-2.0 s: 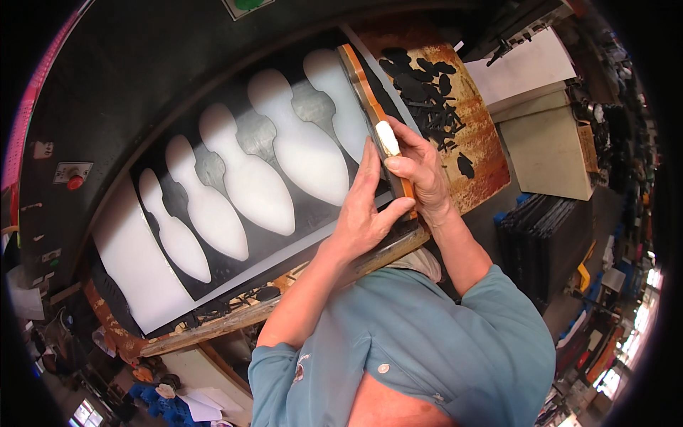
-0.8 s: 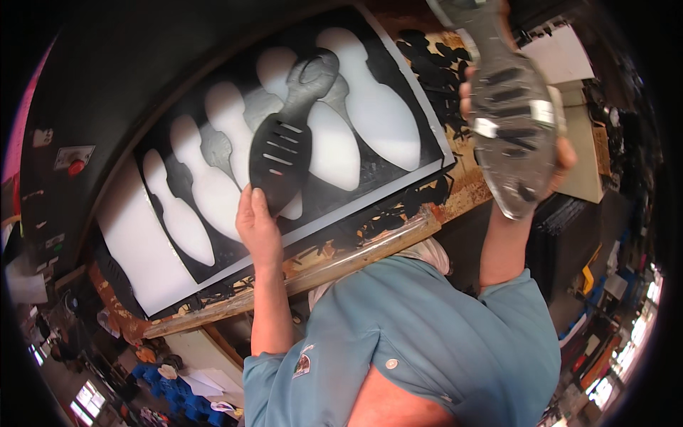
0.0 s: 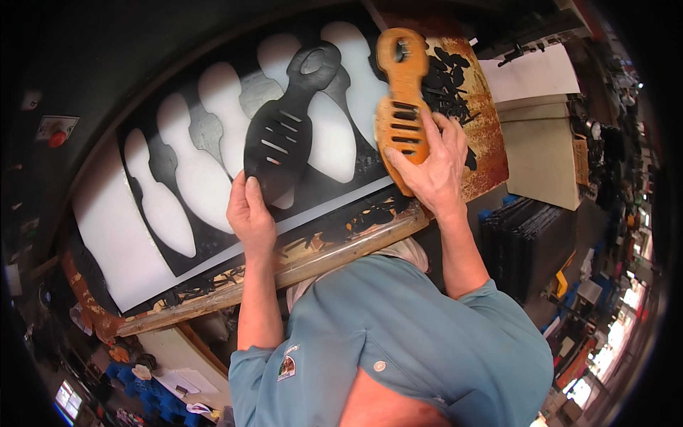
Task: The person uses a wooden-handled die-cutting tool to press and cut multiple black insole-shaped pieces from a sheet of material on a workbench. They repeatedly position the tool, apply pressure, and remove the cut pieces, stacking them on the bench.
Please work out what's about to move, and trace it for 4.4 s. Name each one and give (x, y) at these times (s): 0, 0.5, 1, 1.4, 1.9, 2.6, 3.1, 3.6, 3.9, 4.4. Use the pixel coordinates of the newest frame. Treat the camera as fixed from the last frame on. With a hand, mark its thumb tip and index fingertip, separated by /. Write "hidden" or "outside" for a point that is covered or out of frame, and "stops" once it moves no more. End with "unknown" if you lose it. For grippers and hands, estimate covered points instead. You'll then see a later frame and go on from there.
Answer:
orange wooden cutting die: (403, 109) (406, 109) (412, 106) (423, 99) (431, 76) (416, 81) (429, 86) (370, 84) (356, 108) (368, 109)
large black material sheet: (309, 192) (309, 192) (309, 192) (309, 192) (309, 192) (309, 192) (254, 207) (263, 164) (273, 163) (256, 168)
black slotted insole: (286, 126) (281, 129) (207, 172) (137, 212) (91, 267) (88, 278) stops
left hand: (250, 179)/(252, 163) (241, 182)/(245, 166) (174, 227)/(178, 210) (133, 266)/(132, 256) (105, 292)/(102, 290) (354, 202)/(335, 154) (338, 201)/(336, 195) (395, 282)/(393, 275) (386, 260)/(384, 245) (192, 219)/(168, 207)
right hand: (393, 151)/(430, 106) (413, 120)/(419, 105) (427, 104)/(427, 98) (443, 105)/(458, 91) (416, 122)/(439, 90) (395, 135)/(425, 97) (429, 130)/(439, 93) (377, 157)/(385, 103) (361, 181)/(369, 133) (371, 182)/(376, 134)

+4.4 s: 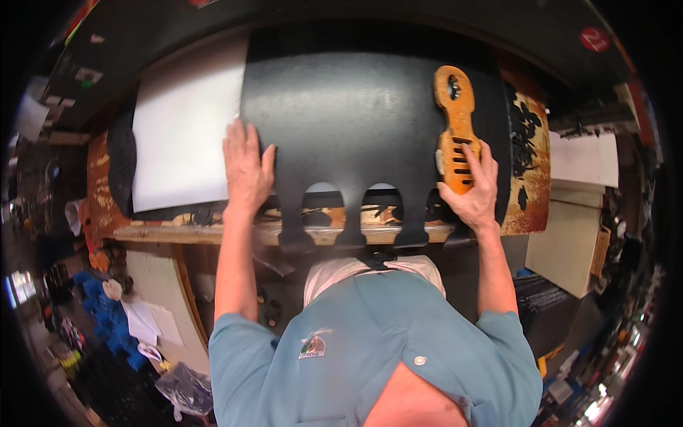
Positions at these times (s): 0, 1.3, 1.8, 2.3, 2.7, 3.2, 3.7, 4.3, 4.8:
orange wooden cutting die: (457, 130) (305, 92) (286, 117) (286, 117) (286, 117) (286, 117) (286, 117) (295, 190) (319, 245)
large black material sheet: (363, 139) (363, 139) (363, 139) (360, 157) (367, 174) (364, 188) (340, 219) (364, 304) (364, 304)
worn sliding press table with white board: (320, 203) (320, 203) (313, 198) (320, 166) (327, 162) (324, 167) (311, 217) (296, 305) (296, 305)
left hand: (272, 147)/(256, 125) (256, 145)/(248, 106) (292, 210)/(295, 201) (307, 193)/(301, 197) (311, 180)/(302, 184) (302, 182)/(292, 180) (306, 237)/(289, 221) (274, 259)/(268, 243) (349, 305)/(328, 265)
right hand: (445, 187)/(465, 147) (275, 141)/(283, 101) (344, 148)/(352, 125) (488, 70)/(483, 73) (436, 168)/(438, 170) (427, 167)/(430, 166) (403, 193)/(409, 182) (291, 258)/(293, 212) (334, 291)/(327, 237)

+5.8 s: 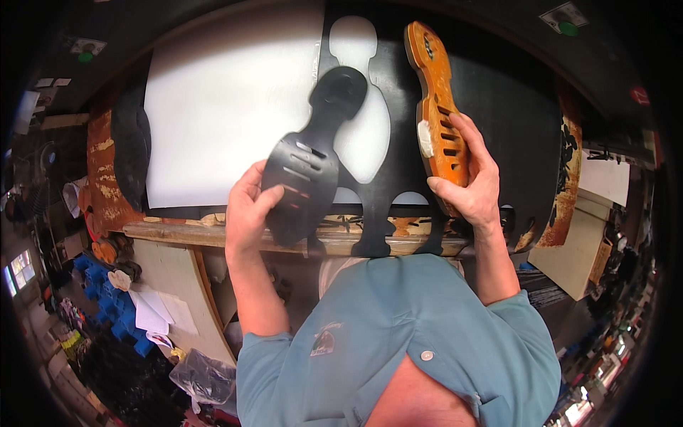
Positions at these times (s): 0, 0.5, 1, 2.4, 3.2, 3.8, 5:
orange wooden cutting die: (439, 112) (378, 134) (378, 134) (428, 85) (415, 111) hidden (426, 111)
large black material sheet: (411, 144) (411, 144) (411, 144) (411, 144) (470, 157) (485, 199) (508, 143)
black slotted insole: (312, 155) (348, 158) (224, 120) (131, 146) stops
small black oval scrap: (344, 88) (352, 91) (458, 89) hidden hidden hidden hidden
worn sliding press table with white board: (341, 203) (341, 203) (341, 203) (341, 203) (392, 193) (420, 214) (374, 206)
left hand: (280, 179)/(284, 159) (343, 139)/(337, 114) (194, 121)/(192, 107) (377, 143)/(365, 109) (388, 215)/(388, 220) (399, 204)/(387, 210) (386, 142)/(389, 113)
right hand: (432, 177)/(444, 118) (353, 109)/(353, 85) (472, 81)/(452, 83) (407, 139)/(425, 99) (546, 140)/(548, 134) (501, 197)/(500, 195) (429, 154)/(455, 109)

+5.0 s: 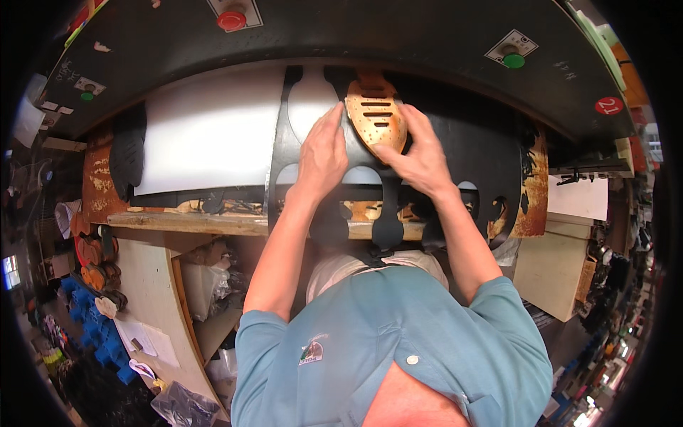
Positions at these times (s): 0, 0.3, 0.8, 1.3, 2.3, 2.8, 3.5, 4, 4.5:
orange wooden cutting die: (376, 109) (374, 93) (416, 103) (429, 110) (432, 110) (422, 96) (421, 104) (412, 126) (412, 126)
large black material sheet: (454, 139) (454, 139) (454, 139) (454, 139) (454, 139) (454, 139) (402, 141) (393, 151) (436, 191)
black slotted insole: hidden hidden (405, 117) (322, 117) (125, 150) stops
worn sliding press table with white board: (336, 192) (336, 192) (336, 192) (336, 192) (336, 192) (336, 192) (332, 198) (342, 182) (363, 182)
left hand: (341, 136)/(342, 110) (345, 136)/(347, 105) (434, 189)/(410, 127) (291, 138)/(298, 130) (233, 114)/(216, 100) (373, 144)/(360, 106) (361, 196)/(361, 180) (365, 205)/(362, 206) (369, 194)/(363, 195)
right hand: (381, 147)/(403, 107) (364, 142)/(383, 98) (431, 141)/(421, 109) (447, 143)/(435, 110) (420, 156)/(438, 120) (411, 141)/(427, 105) (409, 142)/(427, 110) (454, 125)/(466, 113) (470, 186)/(470, 192)

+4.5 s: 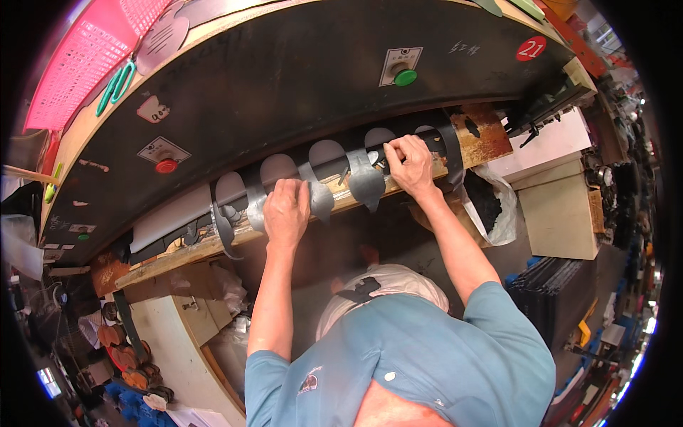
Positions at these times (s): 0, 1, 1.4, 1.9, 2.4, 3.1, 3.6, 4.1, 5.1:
orange wooden cutting die: (326, 121) (326, 121) (320, 150) (341, 155) (350, 153) (371, 141) (373, 139) (355, 142) (346, 144)
large black material sheet: (352, 155) (299, 163) (307, 174) stops
black slotted insole: hidden hidden hidden hidden (336, 179) (211, 184) (126, 244) stops
worn sliding press table with white board: (309, 187) (294, 217) (299, 261) stops
left hand: (303, 185)/(298, 187) (300, 211)/(297, 210) (312, 194)/(306, 175) (356, 209)/(333, 176) (321, 197)/(320, 186) (193, 212)/(189, 205) (160, 230)/(145, 234) (316, 195)/(302, 166) (300, 215)/(293, 188)
right hand: (387, 140)/(391, 145) (375, 158)/(377, 162) (319, 185)/(325, 144) (352, 189)/(352, 154) (359, 170)/(348, 150) (373, 183)/(374, 147) (376, 180)/(375, 144) (351, 183)/(357, 150) (374, 147)/(377, 128)

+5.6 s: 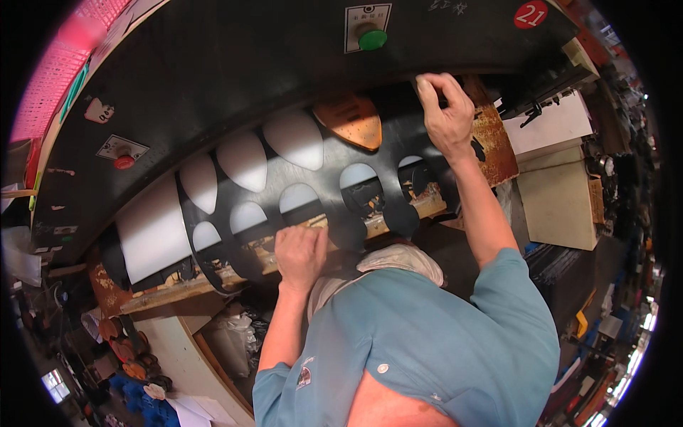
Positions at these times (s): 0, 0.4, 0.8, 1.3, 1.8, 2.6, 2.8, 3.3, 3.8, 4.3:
orange wooden cutting die: (349, 120) hidden hidden hidden hidden (317, 188) (320, 195) (330, 219) (341, 210) (346, 184)
large black material sheet: (329, 171) (332, 181) (339, 205) (335, 202) (325, 190) (316, 250) stops
black slotted insole: hidden hidden hidden hidden hidden hidden hidden (310, 228) (260, 228) (228, 231)
worn sliding press table with white board: (299, 219) (307, 202) (310, 203) (314, 210) (311, 216) (265, 293) stops
left hand: (324, 229)/(318, 235) (324, 213)/(317, 224) (320, 207)/(311, 214) (316, 204)/(307, 212) (315, 212)/(307, 219) (289, 210)/(282, 192) (288, 220)/(281, 202) (341, 281)/(315, 231) (241, 257)/(247, 247) (208, 257)/(204, 246)
right hand: (421, 85)/(421, 83) (425, 132)/(424, 132) (406, 150)/(405, 149) (400, 176)/(400, 177) (397, 186)/(396, 186) (318, 235)/(315, 194) (326, 243)/(319, 200) (325, 252)/(326, 219) (339, 242)/(337, 207) (335, 228)/(339, 193)

